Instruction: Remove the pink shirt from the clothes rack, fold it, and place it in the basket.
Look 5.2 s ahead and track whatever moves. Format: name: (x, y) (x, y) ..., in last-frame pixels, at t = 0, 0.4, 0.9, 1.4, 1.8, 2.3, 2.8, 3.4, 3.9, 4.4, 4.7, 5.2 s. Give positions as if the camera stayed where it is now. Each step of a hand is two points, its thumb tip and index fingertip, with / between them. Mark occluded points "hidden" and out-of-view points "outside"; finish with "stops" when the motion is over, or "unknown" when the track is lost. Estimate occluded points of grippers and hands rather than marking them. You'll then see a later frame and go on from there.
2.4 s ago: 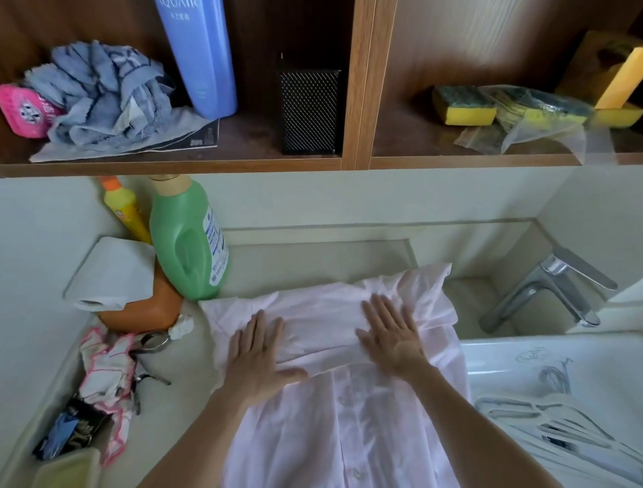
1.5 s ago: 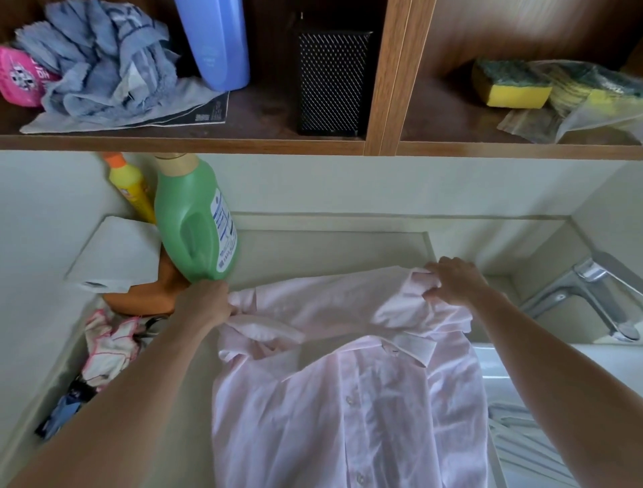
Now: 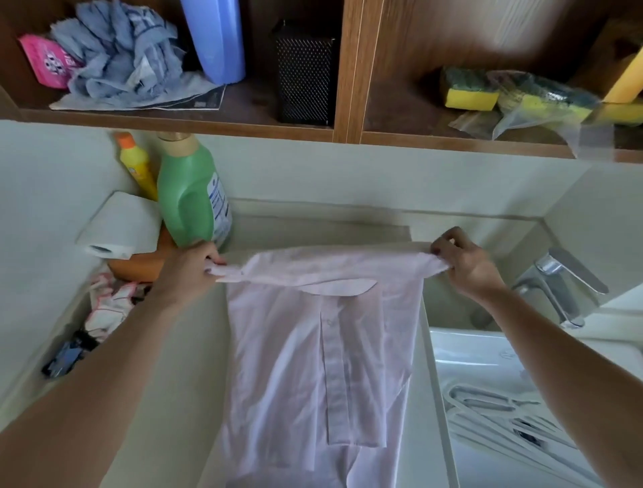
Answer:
pink shirt: (321, 347) (320, 352) (323, 349) (319, 363) (322, 371) (316, 378) (331, 363) (335, 378) (332, 377) (333, 361) (331, 360) (336, 343)
left hand: (210, 276)/(217, 266) (220, 310)/(220, 312) (226, 293)/(217, 307) (256, 338)/(244, 362) (272, 385)/(267, 359) (321, 418)/(325, 400) (342, 380)/(353, 364) (300, 353)/(321, 340) (301, 347)/(325, 335) (354, 421)/(349, 434) (248, 294)/(245, 276) (248, 294)/(245, 289)
right hand: (452, 259)/(436, 250) (426, 307)/(426, 314) (430, 272)/(435, 278) (429, 322)/(438, 349) (397, 381)/(404, 384) (375, 429)/(370, 409) (371, 413)/(413, 367) (431, 355)/(427, 351) (383, 377)/(393, 376) (461, 340)/(449, 342) (397, 292)/(394, 269) (403, 278)/(406, 262)

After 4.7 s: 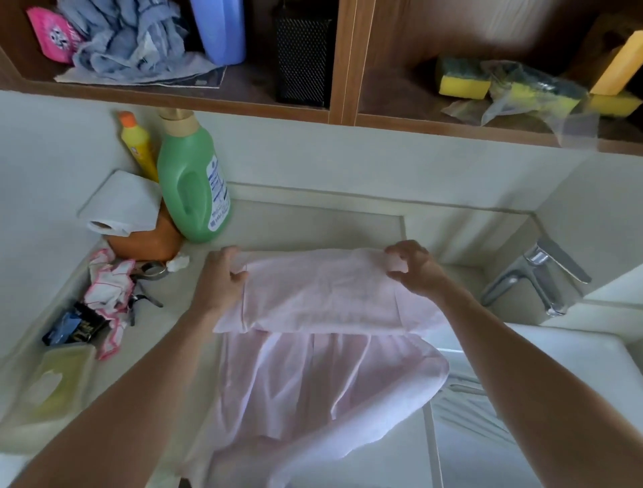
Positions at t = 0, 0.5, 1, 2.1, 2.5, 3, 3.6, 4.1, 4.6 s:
pink shirt: (321, 337) (327, 322) (323, 290) (326, 297) (321, 299) (324, 300) (324, 302) (331, 304) (334, 337)
left hand: (243, 272)/(241, 255) (243, 273)/(240, 267) (217, 311)/(234, 304) (232, 285)/(227, 295) (235, 281)/(228, 291) (230, 281)/(223, 296) (245, 286)/(222, 266) (305, 309)/(281, 267) (309, 307)/(279, 273)
right hand: (388, 275)/(386, 253) (394, 263)/(398, 248) (422, 310)/(399, 282) (416, 271)/(418, 281) (419, 267)/(424, 276) (396, 254)/(397, 260) (388, 252)/(392, 241) (367, 282)/(375, 262) (363, 310)/(385, 278)

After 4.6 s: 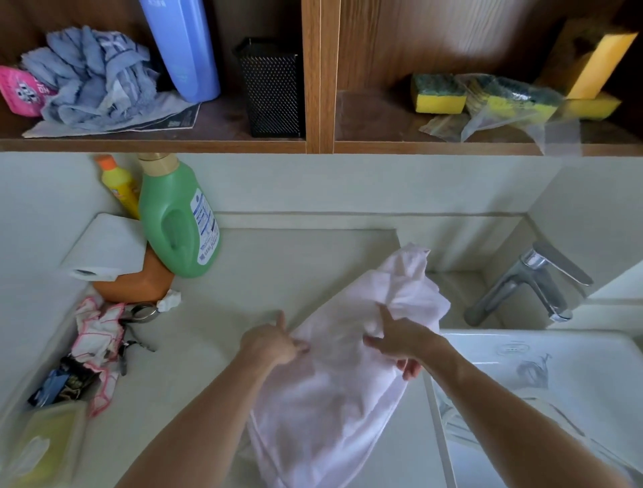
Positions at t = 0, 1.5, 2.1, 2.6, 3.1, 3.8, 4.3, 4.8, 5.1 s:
pink shirt: (337, 367) (345, 359) (356, 325) (388, 315) (444, 346) outside hidden outside outside
left hand: (308, 337)/(275, 303) (334, 309)/(338, 288) (355, 282)/(366, 249) (391, 290)/(366, 218) (399, 352)/(377, 297) outside unknown
right hand: (364, 337)/(384, 299) (367, 332)/(386, 281) (367, 313)/(372, 224) (399, 289)/(404, 266) (578, 266)/(518, 233) outside unknown

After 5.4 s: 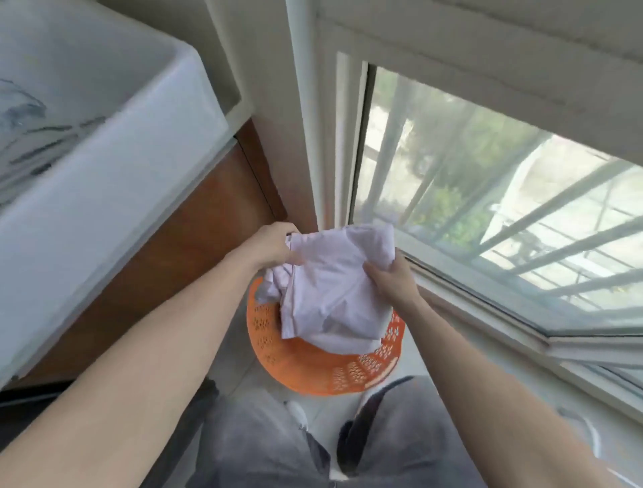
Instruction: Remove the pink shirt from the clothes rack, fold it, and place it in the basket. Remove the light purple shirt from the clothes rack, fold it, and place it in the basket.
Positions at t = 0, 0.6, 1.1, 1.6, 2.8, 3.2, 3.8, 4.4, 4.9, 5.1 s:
pink shirt: (332, 287) (328, 299) stops
left hand: (302, 264)/(300, 248) (315, 279)/(317, 265) (322, 287)/(324, 281) (469, 288)/(468, 276) unknown
right hand: (364, 264)/(373, 258) (355, 289)/(359, 286) (365, 285)/(362, 285) (573, 315)/(499, 285) unknown

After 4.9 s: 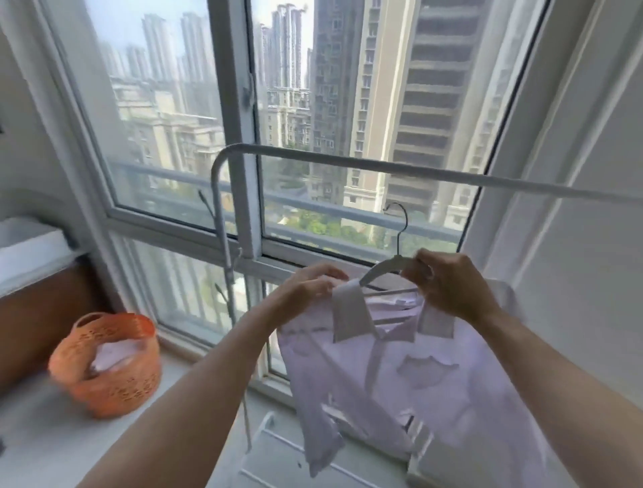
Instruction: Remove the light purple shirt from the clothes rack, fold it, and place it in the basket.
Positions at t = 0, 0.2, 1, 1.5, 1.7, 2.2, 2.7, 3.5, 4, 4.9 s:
light purple shirt: (412, 372) (288, 378) outside outside outside outside outside outside outside outside
white clothes hanger: (396, 265) (216, 278) outside outside outside outside outside outside outside outside
left hand: (334, 289)/(347, 286) (226, 298)/(225, 295) outside outside outside outside outside outside outside outside
right hand: (404, 272)/(419, 273) (254, 280)/(268, 283) outside outside outside outside outside outside outside outside

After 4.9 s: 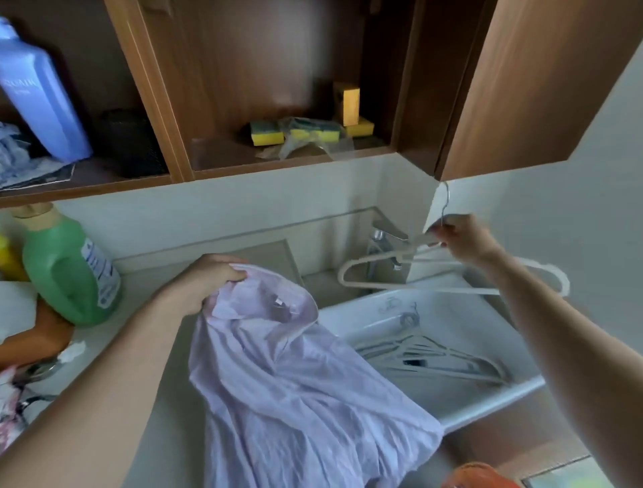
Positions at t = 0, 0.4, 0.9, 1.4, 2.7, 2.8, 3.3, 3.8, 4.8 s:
light purple shirt: (301, 392) (301, 387) (294, 404) outside (215, 369) (216, 357) (221, 350) (211, 349) (218, 373)
white clothes hanger: (445, 252) (419, 356) hidden hidden hidden hidden hidden hidden hidden
left hand: (245, 276)/(253, 269) (242, 270)/(255, 254) (154, 323)/(169, 307) outside (142, 294)/(128, 298) (146, 281)/(135, 286) (201, 303)/(193, 290) (187, 304)/(179, 293) (241, 338)/(233, 326)
right hand: (434, 231)/(428, 239) (378, 270)/(381, 266) (288, 304)/(274, 311) (222, 408)/(207, 419) (239, 271)/(233, 269) (238, 259)/(233, 261) (232, 290)/(231, 274) (232, 280)/(233, 267) (291, 330)/(299, 338)

